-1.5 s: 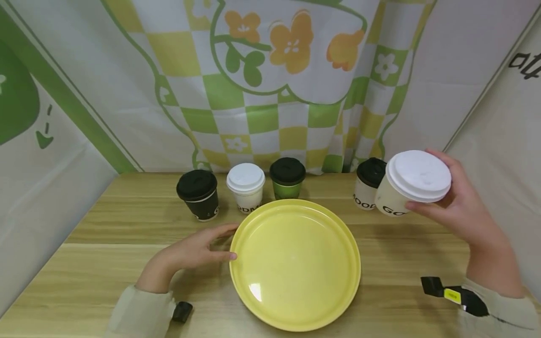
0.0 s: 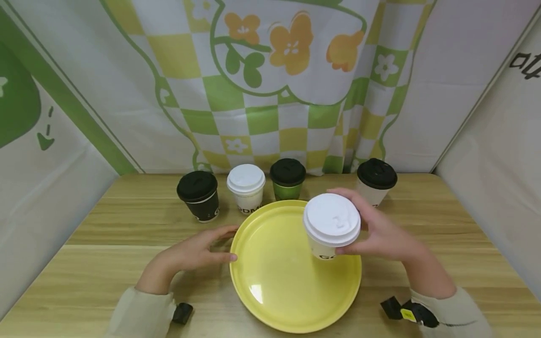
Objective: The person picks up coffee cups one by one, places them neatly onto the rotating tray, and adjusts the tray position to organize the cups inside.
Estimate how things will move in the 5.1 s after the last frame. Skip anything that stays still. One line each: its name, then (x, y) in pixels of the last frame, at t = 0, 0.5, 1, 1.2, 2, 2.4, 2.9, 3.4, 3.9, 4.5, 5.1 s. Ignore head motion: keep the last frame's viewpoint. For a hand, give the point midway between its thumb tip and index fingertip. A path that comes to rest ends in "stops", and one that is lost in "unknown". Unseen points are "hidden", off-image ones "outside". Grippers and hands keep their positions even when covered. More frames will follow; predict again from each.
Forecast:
white coffee cup with white lid: (331, 225) (311, 247) (301, 265) (300, 269) (298, 278) stops
right hand: (323, 219) (304, 240) (294, 260) (293, 264) (291, 272) (293, 269) (300, 262) (312, 250) (326, 229) (362, 188) (386, 167)

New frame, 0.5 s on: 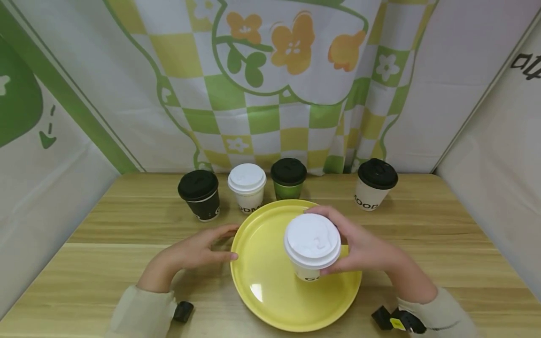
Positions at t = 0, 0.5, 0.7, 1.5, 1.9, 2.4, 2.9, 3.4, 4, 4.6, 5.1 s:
white coffee cup with white lid: (312, 246) (302, 264) (300, 269) (299, 277) stops
right hand: (305, 239) (295, 259) (293, 263) (292, 271) (294, 268) (300, 261) (313, 249) (327, 228) (363, 187) (387, 167) (386, 171)

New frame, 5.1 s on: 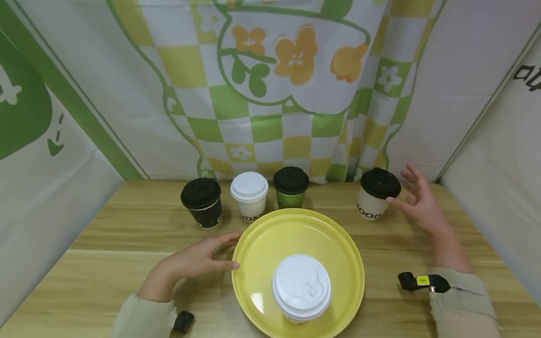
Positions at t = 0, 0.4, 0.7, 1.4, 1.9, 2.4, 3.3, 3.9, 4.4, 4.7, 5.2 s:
right hand: (389, 179) (382, 181) (379, 183) (374, 185) (372, 185) (375, 183) (382, 186) (381, 187) (377, 189) (374, 190) (373, 191)

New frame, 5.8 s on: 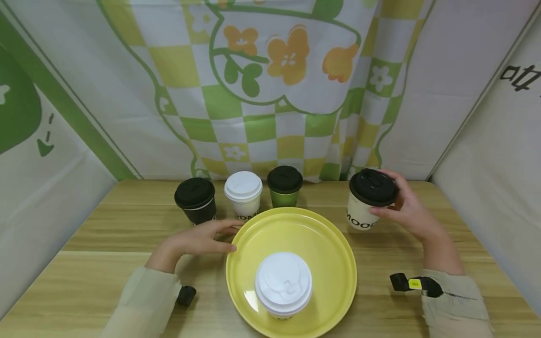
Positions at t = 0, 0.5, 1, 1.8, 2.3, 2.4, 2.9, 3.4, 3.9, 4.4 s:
white coffee cup with white lid: (283, 284) (285, 284) (285, 284) (281, 284) (277, 282) (276, 282) (272, 280) (267, 278) stops
left hand: (236, 234) (228, 237) (225, 249) (228, 244) (229, 240) (229, 239) (233, 234) (237, 230) (236, 231) (227, 246)

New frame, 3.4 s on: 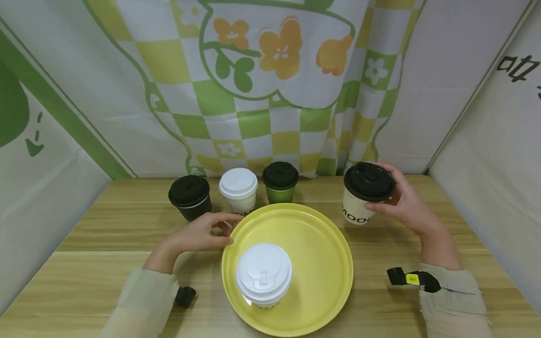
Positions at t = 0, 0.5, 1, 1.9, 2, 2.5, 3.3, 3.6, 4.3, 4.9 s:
white coffee cup with white lid: (264, 275) (261, 274) (261, 273) (258, 270) (258, 270) (257, 268) stops
cream coffee cup with black lid: (366, 192) (365, 193) (364, 193) (362, 193) (362, 193) (350, 198) (326, 227) (319, 243) (307, 277) (305, 287)
left hand: (233, 228) (232, 229) (223, 244) (225, 239) (225, 238) (226, 236) (228, 233) (229, 232) stops
right hand: (359, 184) (357, 185) (357, 186) (356, 186) (356, 186) (344, 192) (321, 220) (314, 236) (303, 270) (300, 281)

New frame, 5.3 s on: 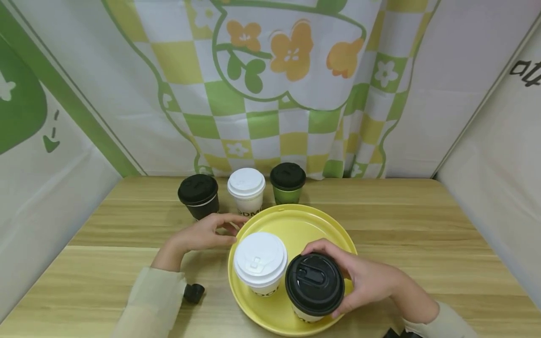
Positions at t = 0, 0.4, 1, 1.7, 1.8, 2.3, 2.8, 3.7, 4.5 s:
right hand: (309, 279) (313, 271) (329, 249) (340, 192) (337, 187) (318, 177) (305, 176) (286, 174) (278, 179)

